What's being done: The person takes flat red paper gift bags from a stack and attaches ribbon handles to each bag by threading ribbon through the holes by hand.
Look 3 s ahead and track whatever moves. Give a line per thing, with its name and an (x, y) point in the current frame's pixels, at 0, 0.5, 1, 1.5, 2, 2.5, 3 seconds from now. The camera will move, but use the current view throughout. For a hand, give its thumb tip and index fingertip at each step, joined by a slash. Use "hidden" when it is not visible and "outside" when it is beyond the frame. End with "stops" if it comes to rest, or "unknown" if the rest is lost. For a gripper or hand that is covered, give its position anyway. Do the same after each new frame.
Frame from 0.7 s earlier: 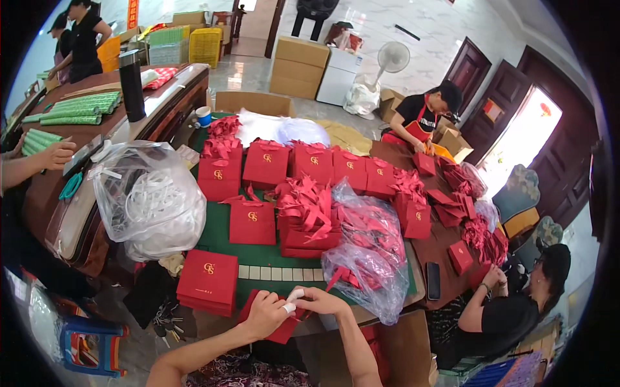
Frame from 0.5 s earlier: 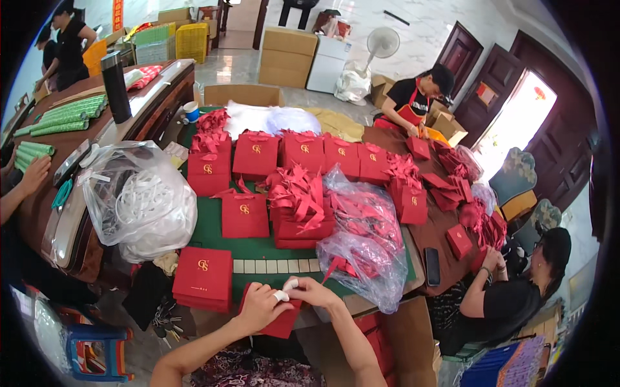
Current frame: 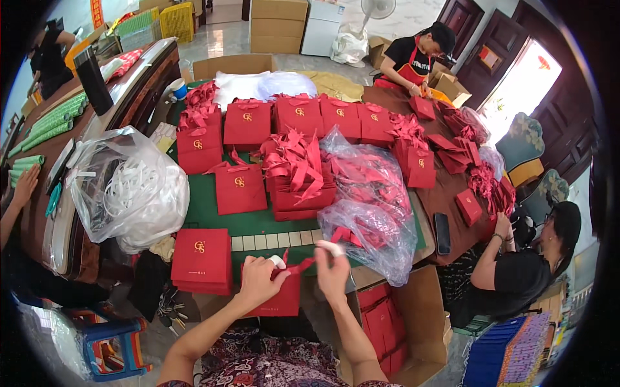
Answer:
red paper gift bag: (270, 293) (270, 286) (268, 283) (268, 282) (276, 290) (284, 289) (285, 293)
red ribbon handle: (308, 263) (311, 260) (296, 266) (300, 277) (307, 277) (314, 272) (312, 272)
left hand: (290, 276)/(282, 271) (283, 258)/(277, 250) (291, 259)/(300, 266) (288, 277)/(291, 270) (259, 272)/(259, 267) (266, 272)/(267, 269) (269, 274)/(270, 272)
right hand: (319, 251)/(320, 244) (333, 245)/(332, 242) (300, 282)/(301, 277) (306, 277)/(307, 272) (280, 279)/(280, 274) stops

